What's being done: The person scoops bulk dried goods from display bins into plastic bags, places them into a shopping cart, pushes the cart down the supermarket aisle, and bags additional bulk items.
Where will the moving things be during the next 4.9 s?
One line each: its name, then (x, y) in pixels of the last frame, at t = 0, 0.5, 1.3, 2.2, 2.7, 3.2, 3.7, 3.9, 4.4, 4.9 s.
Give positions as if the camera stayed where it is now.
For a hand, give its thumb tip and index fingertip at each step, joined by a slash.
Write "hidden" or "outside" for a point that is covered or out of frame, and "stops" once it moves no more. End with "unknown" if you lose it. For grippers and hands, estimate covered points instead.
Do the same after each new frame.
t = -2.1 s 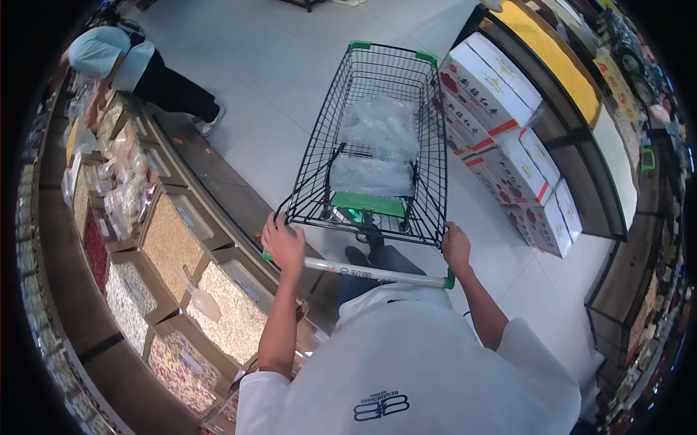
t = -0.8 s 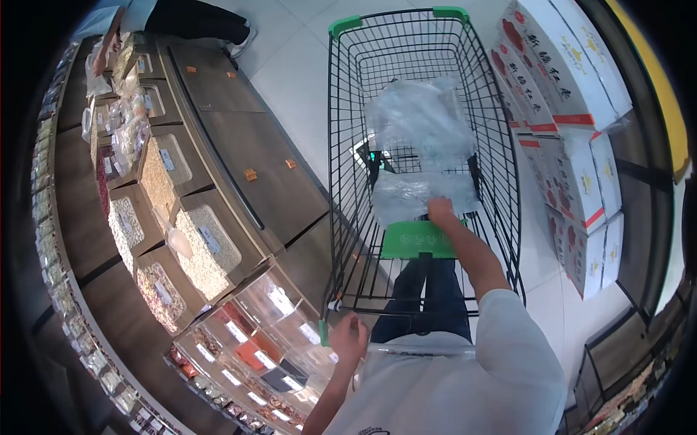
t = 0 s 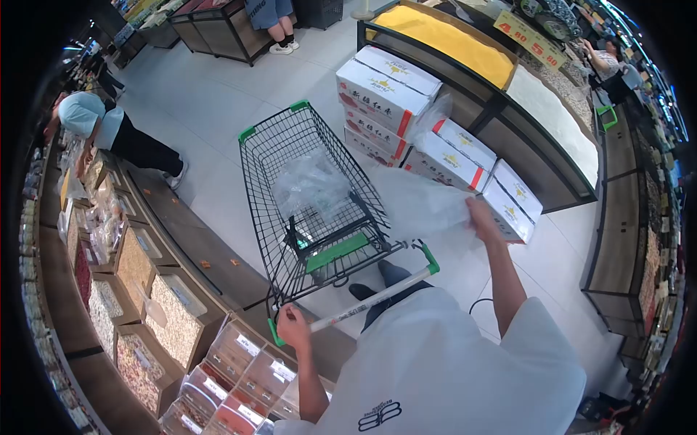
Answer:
black wire shopping cart with green trim: (321, 217) (323, 212) (329, 177) (329, 177) (329, 177) (329, 177) (344, 183) (318, 211) (315, 205) (288, 198)
clear plastic bag: (423, 204) (496, 192) (465, 136) (471, 145) stops
clear plastic bag: (310, 185) (310, 185) (310, 185) (312, 173) (321, 175) (405, 166) (474, 154) (480, 156) (487, 165) (487, 165)
left hand: (292, 310)/(291, 306) (362, 294)/(358, 295) (385, 212)/(380, 214) (300, 177)/(298, 170) (315, 186)/(313, 182) (422, 156)/(424, 143) (401, 190)/(387, 179) (349, 283)/(326, 278) (310, 308)/(288, 320) (249, 278)/(232, 281)
right hand: (467, 200)/(463, 205) (514, 208)/(512, 210) (473, 155)/(474, 157) (488, 229)/(489, 232) (488, 217)/(488, 217) (420, 160)/(413, 149) (496, 146)/(502, 141) (494, 145)/(499, 138) (384, 176)/(384, 167) (332, 225)/(342, 222)

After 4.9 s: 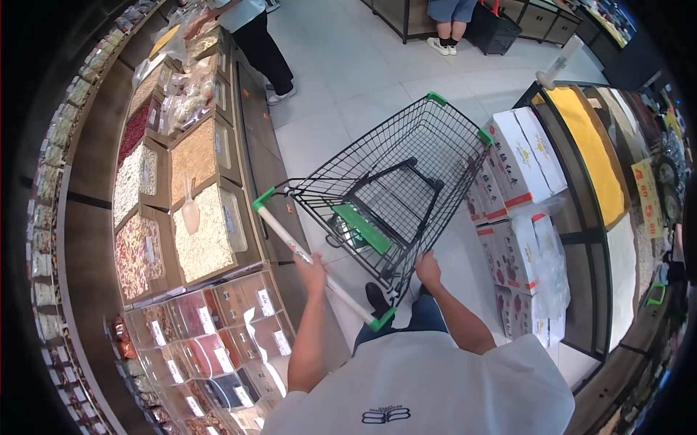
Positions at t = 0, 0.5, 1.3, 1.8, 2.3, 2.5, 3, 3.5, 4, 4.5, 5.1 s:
black wire shopping cart with green trim: (387, 196) (385, 183) (410, 149) (419, 136) (428, 125) (431, 115) (442, 96) (437, 93) (409, 100) (386, 141) (364, 203)
left hand: (317, 256)/(297, 248) (280, 164)/(272, 158) (355, 51)/(355, 40) (398, 33)/(404, 27) (437, 28)/(444, 26) (444, 27)/(451, 25) (457, 24)/(464, 27) (440, 24)/(452, 31) (440, 18)/(444, 20) (429, 53)/(431, 59) (405, 80)/(408, 88)
right hand: (418, 255)/(426, 256) (439, 212)/(450, 221) (405, 207)/(407, 225) (369, 166)/(367, 171) (379, 139)/(372, 147) (384, 113)/(376, 120) (427, 33)/(426, 39) (433, 4)/(435, 11) (391, 23)/(390, 24) (362, 43)/(360, 47) (324, 87)/(322, 93)

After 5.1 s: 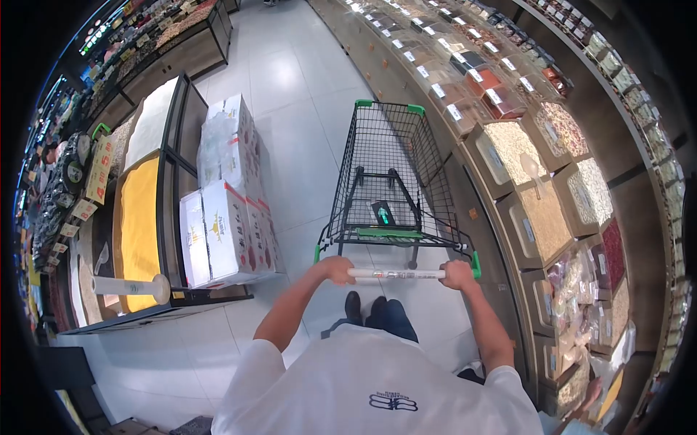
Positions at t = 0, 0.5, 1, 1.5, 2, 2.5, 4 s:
black wire shopping cart with green trim: (390, 190) (394, 134) (384, 95) (371, 73) (367, 57) (365, 46) (342, 26)
left hand: (353, 284)/(348, 281) (365, 218)/(360, 216) (356, 159)/(352, 157) (341, 114)/(337, 116) (334, 92)/(330, 94) (328, 80)/(324, 82) (323, 46)/(324, 47)
right hand: (442, 279)/(442, 275) (448, 211)/(447, 207) (433, 151)/(431, 149) (409, 113)/(409, 111) (397, 83)/(396, 82) (385, 67)/(385, 65) (369, 40)/(368, 40)

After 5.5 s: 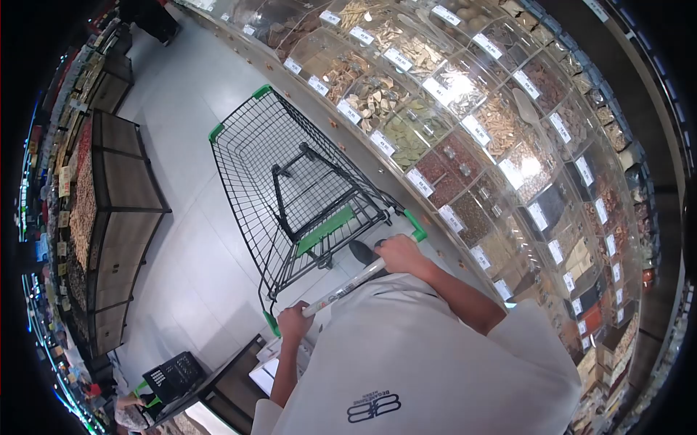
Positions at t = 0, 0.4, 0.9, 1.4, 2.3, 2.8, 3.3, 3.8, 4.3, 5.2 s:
black wire shopping cart with green trim: (300, 201) (275, 164) (268, 138) (278, 160) (370, 253) (402, 276) (388, 268) (347, 236) (308, 192) (232, 123)
left hand: (312, 312)/(308, 308) (283, 277)/(279, 274) (263, 251)/(260, 247) (265, 263)/(262, 259) (349, 344)/(343, 342) (383, 364)/(375, 360) (378, 359)/(368, 357) (351, 340)/(344, 334) (327, 308)/(322, 302) (240, 224)/(240, 221)
right hand: (388, 262)/(386, 257) (357, 221)/(355, 217) (326, 193)/(324, 192) (335, 213)/(334, 211) (417, 300)/(415, 298) (442, 320)/(441, 318) (435, 312)/(433, 309) (415, 289)/(413, 284) (394, 251)/(392, 247) (294, 166)/(292, 163)

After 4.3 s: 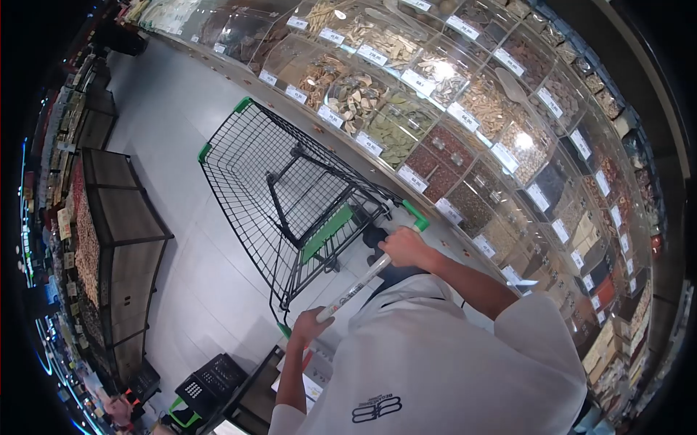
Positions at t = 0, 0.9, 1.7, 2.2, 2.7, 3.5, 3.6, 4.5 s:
black wire shopping cart with green trim: (296, 207) (219, 156) (183, 121) (175, 102) (170, 93) (201, 117) stops
left hand: (333, 320)/(327, 314) (235, 247)/(234, 243) (182, 167)/(184, 165) (180, 128)/(179, 133) (174, 117)/(174, 123) (213, 180)/(225, 174) (221, 189)/(233, 187) (409, 425)/(415, 420)
right hand: (393, 254)/(390, 250) (279, 180)/(277, 177) (216, 129)/(215, 127) (200, 104)/(199, 102) (244, 151)/(249, 152) (228, 297)/(227, 295) (237, 310)/(236, 308) (304, 414)/(305, 408)

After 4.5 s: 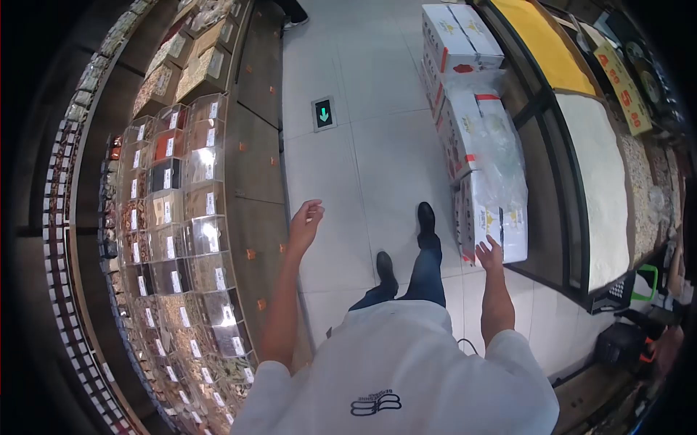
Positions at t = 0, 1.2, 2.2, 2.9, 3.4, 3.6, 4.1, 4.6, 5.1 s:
clear plastic bag: (502, 174) (506, 174) (502, 147) (267, 78) (247, 68) (225, 82) (198, 147) (188, 171) (196, 160)
left hand: (321, 212)/(320, 206) (258, 148)/(258, 152) (318, 201)/(318, 202) (245, 113)/(260, 113) (237, 94)/(244, 95) (217, 118)/(222, 118) (215, 172)/(219, 170) (216, 186)/(217, 186) (193, 179)/(203, 183)
right hand: (488, 236)/(488, 234) (495, 196)/(501, 205) (512, 125)/(515, 129) (256, 41)/(260, 37) (240, 34)/(241, 33) (227, 39)/(222, 45) (185, 111)/(187, 112) (171, 144)/(173, 142) (181, 146)/(184, 147)

